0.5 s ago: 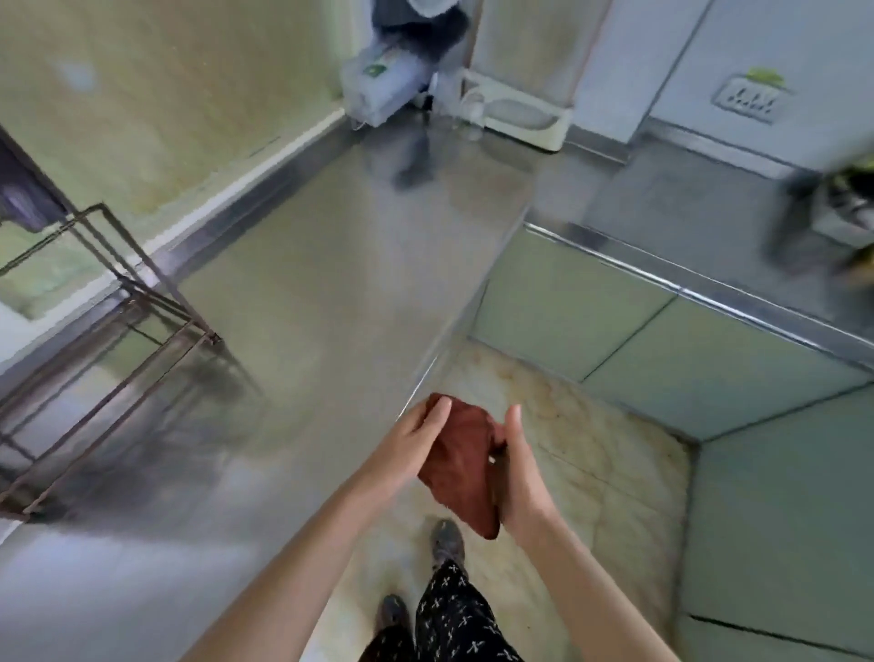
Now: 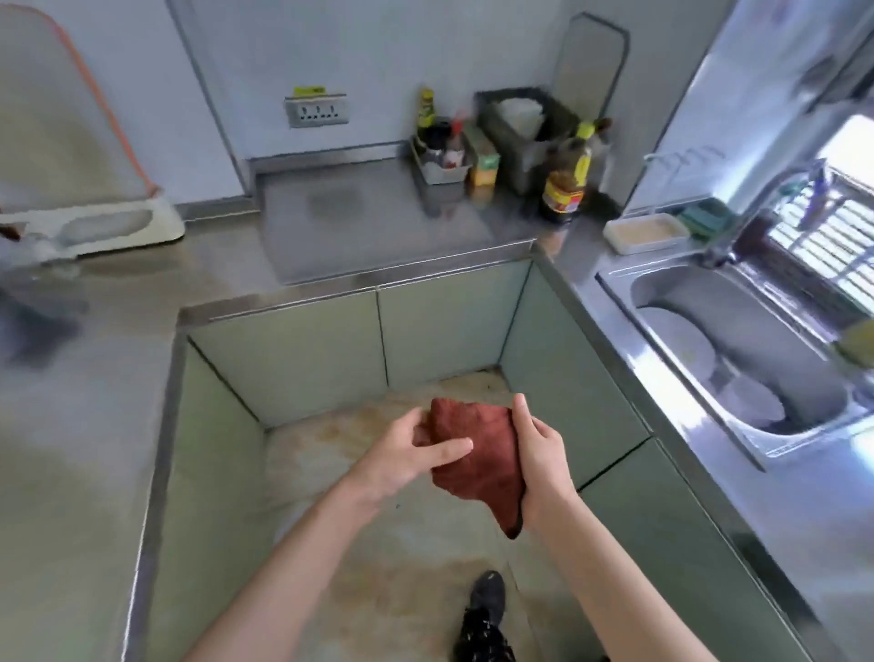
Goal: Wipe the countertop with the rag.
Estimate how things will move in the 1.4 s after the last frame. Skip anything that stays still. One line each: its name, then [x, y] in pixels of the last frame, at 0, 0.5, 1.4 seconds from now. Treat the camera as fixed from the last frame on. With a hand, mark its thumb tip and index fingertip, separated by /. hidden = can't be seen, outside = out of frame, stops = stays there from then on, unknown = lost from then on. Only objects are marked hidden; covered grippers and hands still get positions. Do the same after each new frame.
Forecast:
dark red rag: [479, 457] [745, 370] outside
left hand: [476, 446]/[459, 422] [740, 370]/[744, 332] outside
right hand: [511, 392]/[486, 427] [775, 352]/[774, 358] outside

